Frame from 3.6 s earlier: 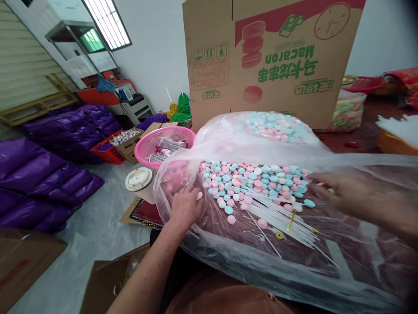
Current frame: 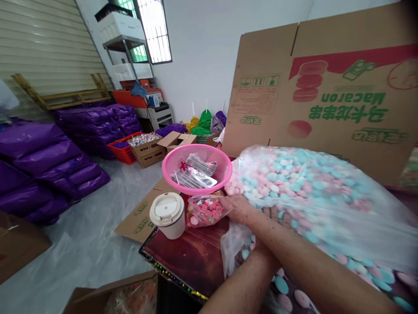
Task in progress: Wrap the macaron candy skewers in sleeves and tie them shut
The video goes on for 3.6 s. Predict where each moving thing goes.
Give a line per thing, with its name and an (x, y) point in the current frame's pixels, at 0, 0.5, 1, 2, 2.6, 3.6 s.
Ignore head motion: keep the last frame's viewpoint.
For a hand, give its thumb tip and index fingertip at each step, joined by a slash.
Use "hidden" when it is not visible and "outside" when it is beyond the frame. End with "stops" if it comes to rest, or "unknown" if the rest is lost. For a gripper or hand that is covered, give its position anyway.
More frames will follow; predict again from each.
large clear bag of macaron candies: (307, 209) (329, 228) (339, 227) (326, 216) (340, 229) (330, 232)
gold twist tie packet with red cross: hidden (328, 163) (324, 182) stops
left hand: (296, 236)/(287, 213) (309, 221)/(295, 202) (294, 198)/(284, 186) (307, 208)/(296, 190) (311, 202)/(296, 189) (273, 282)/(262, 252)
right hand: (222, 208)/(220, 204) (320, 177)/(317, 159) (350, 225)/(335, 216) (289, 180)/(295, 165) (342, 189)/(345, 170) (249, 223)/(245, 217)

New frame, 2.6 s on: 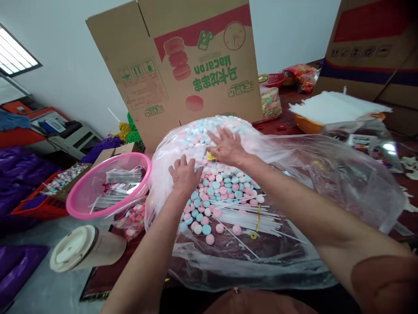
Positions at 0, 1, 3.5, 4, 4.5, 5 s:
large clear bag of macaron candies: (219, 179) (216, 189) outside stops
left hand: (203, 169)/(196, 164) (196, 242)/(188, 225) unknown
right hand: (210, 152)/(210, 136) (173, 211)/(172, 207) (161, 295)/(153, 278) (165, 302)/(138, 295) (162, 296)/(155, 274) (164, 294)/(157, 270)

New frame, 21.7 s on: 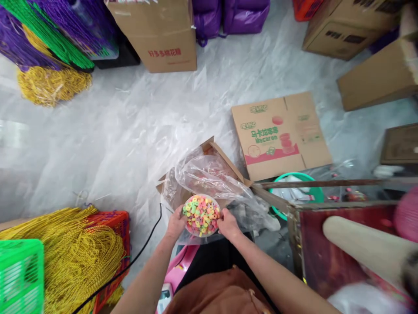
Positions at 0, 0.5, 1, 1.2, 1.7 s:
large clear bag of macaron candies: (362, 301) (362, 301) (362, 301) (362, 301) outside
round clear plastic bowl: (201, 215) (252, 261) outside outside outside
left hand: (187, 217)/(189, 206) (227, 258)/(225, 230) outside outside outside
right hand: (216, 220)/(217, 217) (288, 283)/(287, 276) outside outside outside

